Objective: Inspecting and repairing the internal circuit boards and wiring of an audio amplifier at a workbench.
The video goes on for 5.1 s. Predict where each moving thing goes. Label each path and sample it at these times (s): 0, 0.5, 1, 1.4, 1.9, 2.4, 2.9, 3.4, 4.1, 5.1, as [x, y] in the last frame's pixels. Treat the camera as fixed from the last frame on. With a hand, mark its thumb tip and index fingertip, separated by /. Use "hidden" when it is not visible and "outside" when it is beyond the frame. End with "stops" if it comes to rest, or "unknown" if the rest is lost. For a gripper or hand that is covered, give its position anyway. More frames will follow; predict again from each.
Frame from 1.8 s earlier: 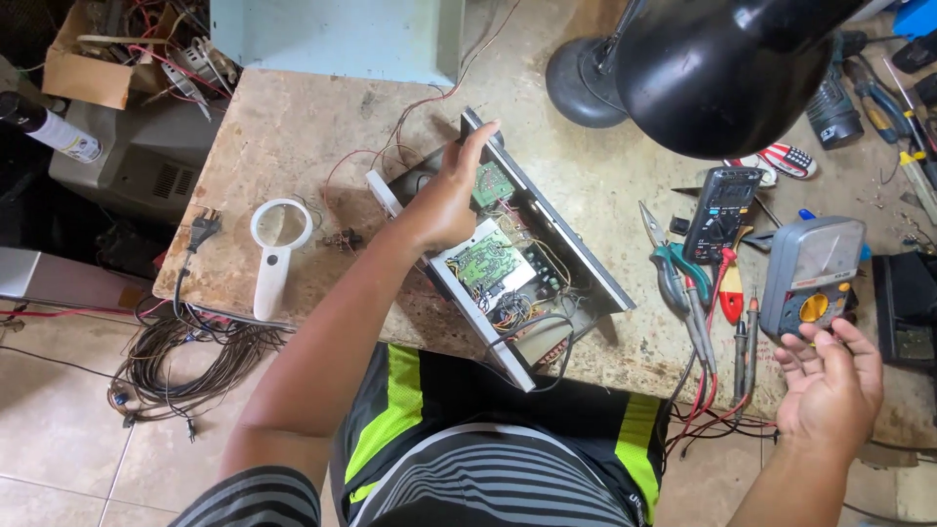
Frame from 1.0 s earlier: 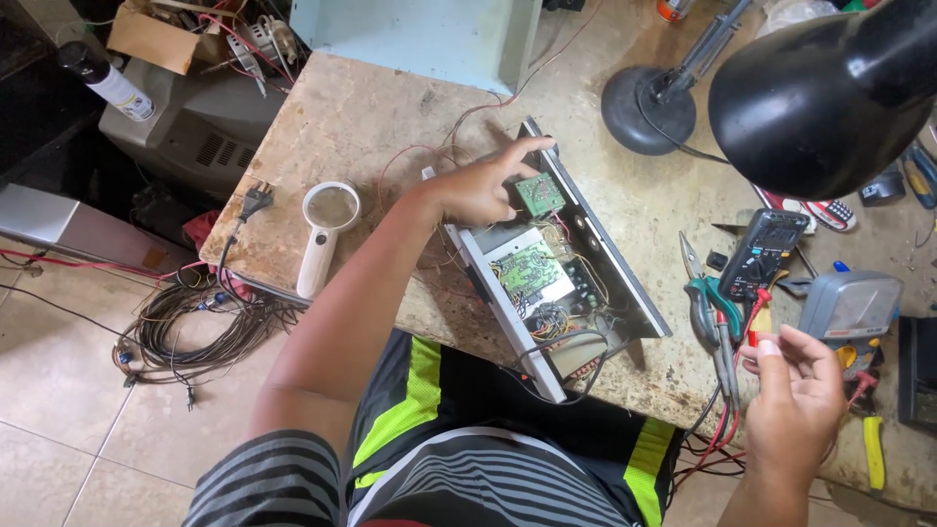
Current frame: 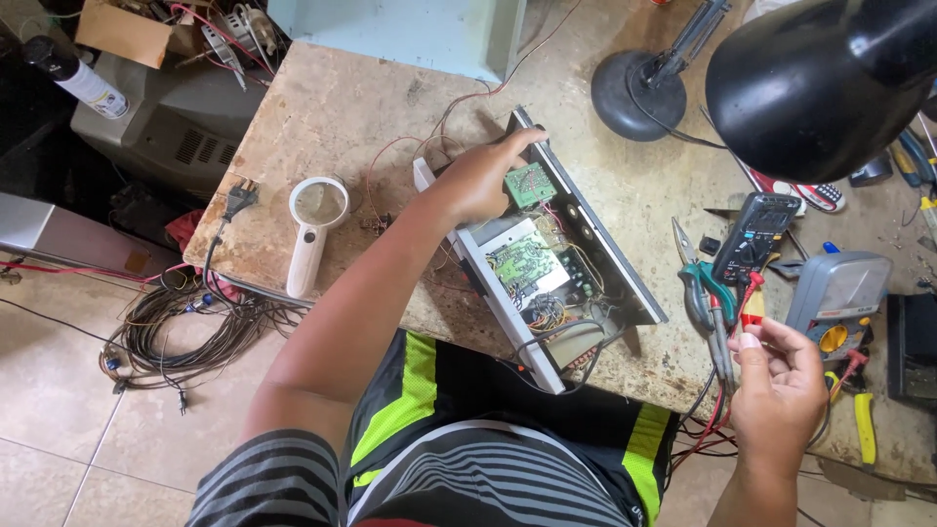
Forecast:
left hand: [480, 203]/[541, 130] [488, 205]/[543, 121] [496, 209]/[546, 111] [504, 206]/[548, 122] [508, 204]/[547, 111] [505, 203]/[547, 131] [543, 207]/[531, 156] [542, 206]/[533, 164] [540, 206]/[530, 166] [542, 197]/[538, 172]
right hand: [749, 338]/[762, 323] [754, 343]/[769, 327] [758, 346]/[775, 329] [802, 368]/[832, 358] [837, 404]/[857, 397] [854, 399]/[874, 392] [604, 230]/[610, 203] [564, 184]/[563, 167] [561, 180]/[557, 160] [558, 186]/[553, 162]

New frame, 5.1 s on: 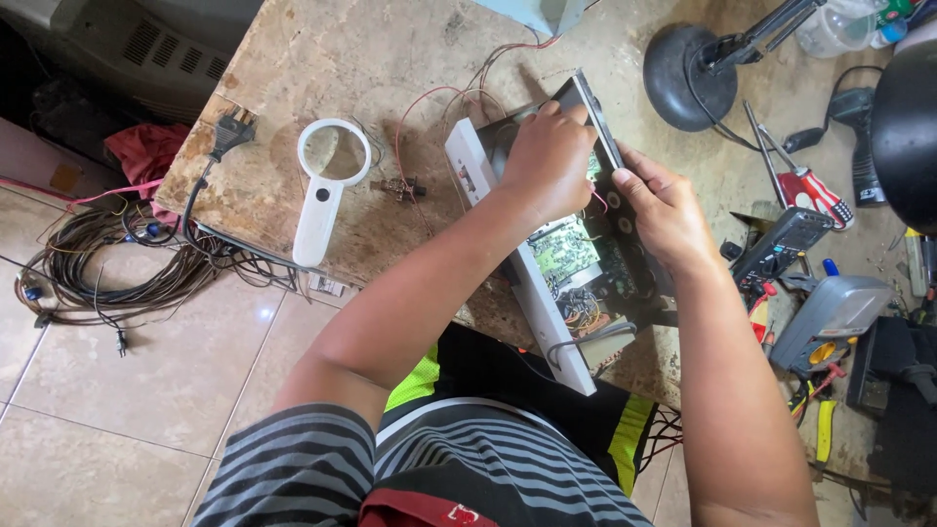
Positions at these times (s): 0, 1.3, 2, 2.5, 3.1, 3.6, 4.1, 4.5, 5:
open metal amplifier chassis: [564, 234] [564, 240] [561, 240] [564, 240] [579, 240] [588, 254] [569, 244] stops
dark grey soldering iron: hidden hidden hidden hidden outside [897, 367] [822, 323] [743, 276] [692, 247]
left hand: [586, 181]/[585, 152] [585, 187]/[586, 142] [574, 190]/[586, 139] [574, 193]/[587, 142] [580, 197]/[584, 152] [558, 194]/[592, 124] [560, 200]/[573, 133] [559, 197]/[573, 146] [559, 197]/[576, 148]
right hand: [609, 173]/[607, 144] [612, 175]/[616, 161] [617, 174]/[614, 165] [625, 178]/[623, 166] [885, 449]/[884, 447] unknown

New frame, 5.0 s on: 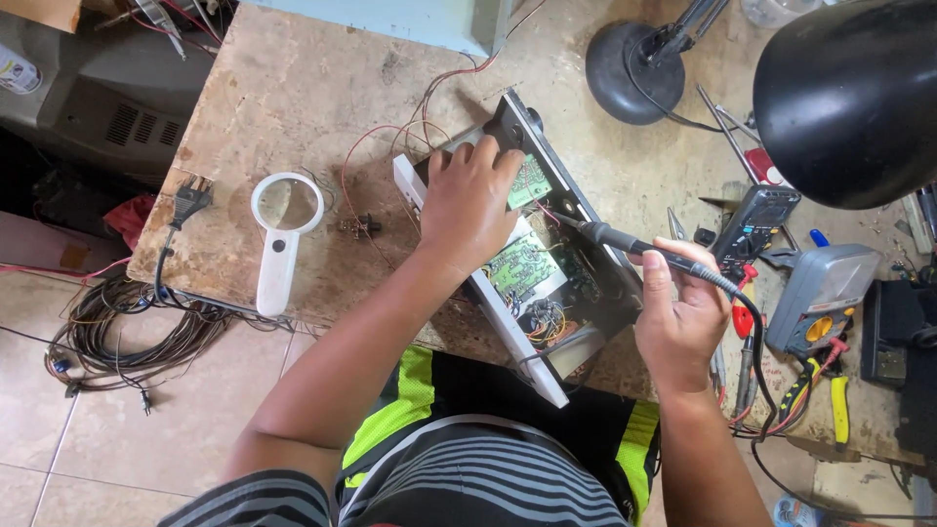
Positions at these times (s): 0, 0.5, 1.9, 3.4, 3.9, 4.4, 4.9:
dark grey soldering iron: [632, 246] [633, 247] [630, 250] [649, 261] [718, 306] [680, 289] [636, 261]
left hand: [510, 211]/[515, 162] [508, 211]/[514, 164] [505, 211]/[515, 161] [493, 205]/[512, 150] [484, 211]/[511, 141] [491, 206]/[513, 152] [482, 200]/[509, 155]
right hand: [653, 252]/[653, 238] [642, 253]/[643, 241] [645, 257]/[645, 248] [665, 273]/[665, 263] [747, 332]/[760, 319] [704, 301]/[706, 291] [645, 266]/[648, 257]

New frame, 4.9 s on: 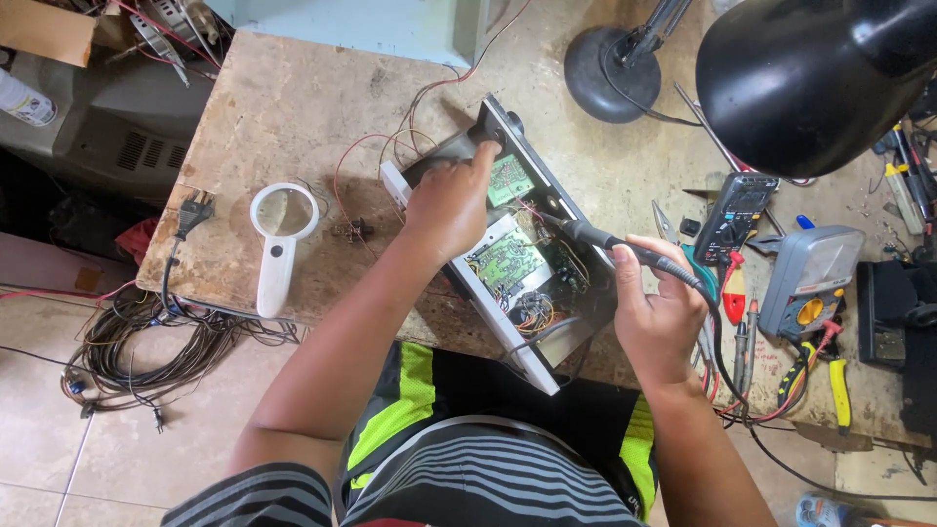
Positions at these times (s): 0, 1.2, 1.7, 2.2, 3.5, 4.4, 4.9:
open metal amplifier chassis: [512, 249] [516, 250] [508, 251] [479, 242] [503, 251] stops
dark grey soldering iron: [615, 244] [653, 267] [897, 372] outside hidden hidden hidden
left hand: [469, 198]/[493, 153] [469, 196]/[486, 166] [454, 197]/[484, 154] [517, 207]/[493, 153] [498, 211]/[489, 156] stops
right hand: [625, 249]/[628, 241] [681, 285]/[688, 270] [898, 452]/[914, 411] outside [637, 252]/[643, 229] [603, 244]/[604, 224] [595, 252]/[598, 232]

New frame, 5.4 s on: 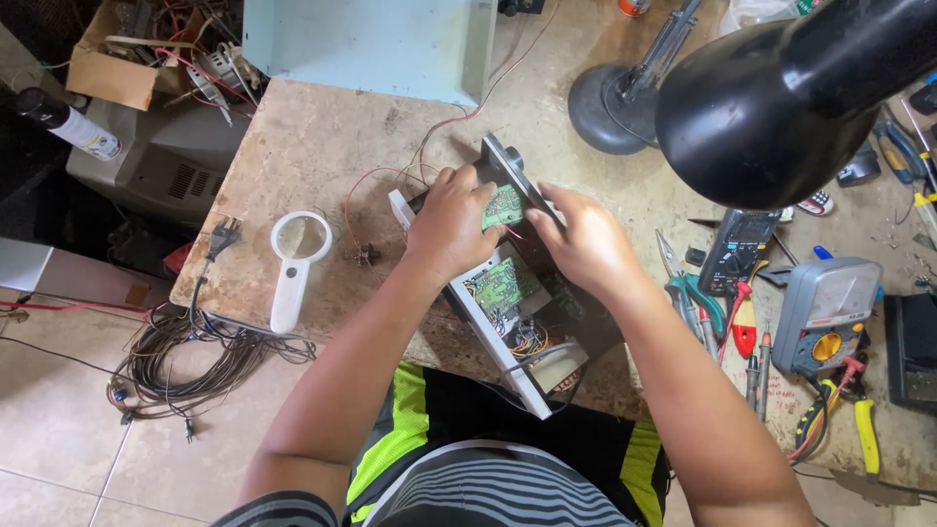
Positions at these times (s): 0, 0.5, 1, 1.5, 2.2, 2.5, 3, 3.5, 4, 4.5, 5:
small green circuit board: [502, 206] [491, 207] [496, 205] [526, 240] [518, 257] [521, 258] [520, 262] [521, 263] [522, 261] stops
left hand: [497, 234]/[490, 189] [485, 232]/[478, 194] [487, 229]/[487, 189] [494, 223]/[498, 242] [472, 252]/[510, 216] [476, 258]/[509, 213] [479, 257]/[508, 219] [492, 245]/[503, 222] [488, 240]/[498, 213] [479, 232]/[489, 220] [475, 230]/[477, 226]
right hand: [537, 217]/[543, 191] [520, 202]/[517, 186] [527, 183]/[528, 172] [541, 255]/[542, 247] [538, 289]/[559, 249] [539, 288]/[563, 246] [539, 289]/[563, 247] [540, 291]/[557, 248] [541, 294]/[558, 251] [544, 286]/[564, 235] [536, 292]/[555, 239]

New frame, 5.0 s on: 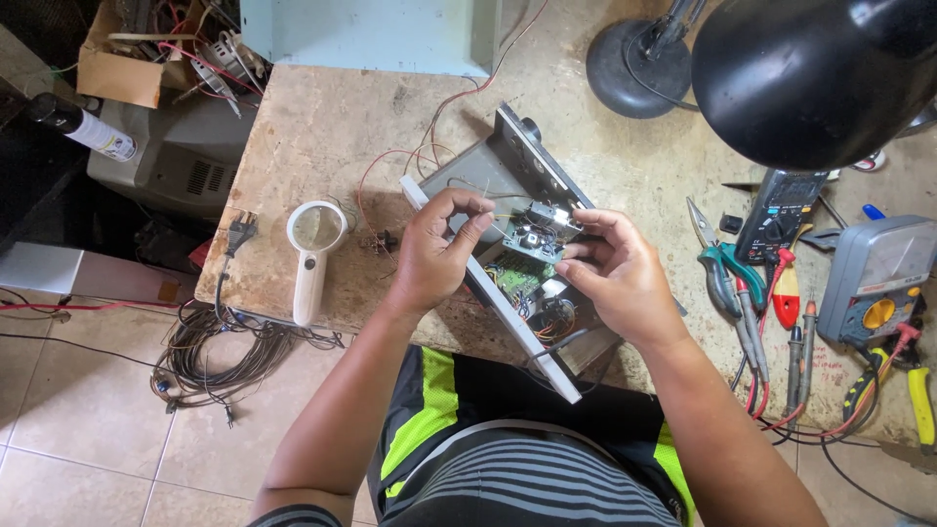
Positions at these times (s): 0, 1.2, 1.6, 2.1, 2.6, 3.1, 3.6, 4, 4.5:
open metal amplifier chassis: [542, 256] [542, 256] [537, 260] [537, 256] [537, 257] [543, 259] [539, 265] [549, 265] [561, 262]
small green circuit board: [539, 234] [530, 202] [499, 182] [499, 166] [499, 164] [495, 163] [489, 165] [516, 154] [536, 155]
left hand: [491, 213]/[493, 207] [485, 190]/[483, 186] [463, 163]/[463, 159] [459, 140]/[459, 136] [449, 145]/[450, 139] [449, 147]/[450, 144] [452, 150]/[452, 151] [477, 143]/[479, 134] [501, 145]/[493, 119]
right hand: [559, 273]/[576, 216] [562, 219]/[572, 179] [530, 156]/[534, 164] [528, 136]/[530, 149] [525, 141]/[525, 148] [518, 141]/[520, 144] [496, 139]/[494, 138] [529, 128]/[529, 133] [559, 129]/[562, 136]

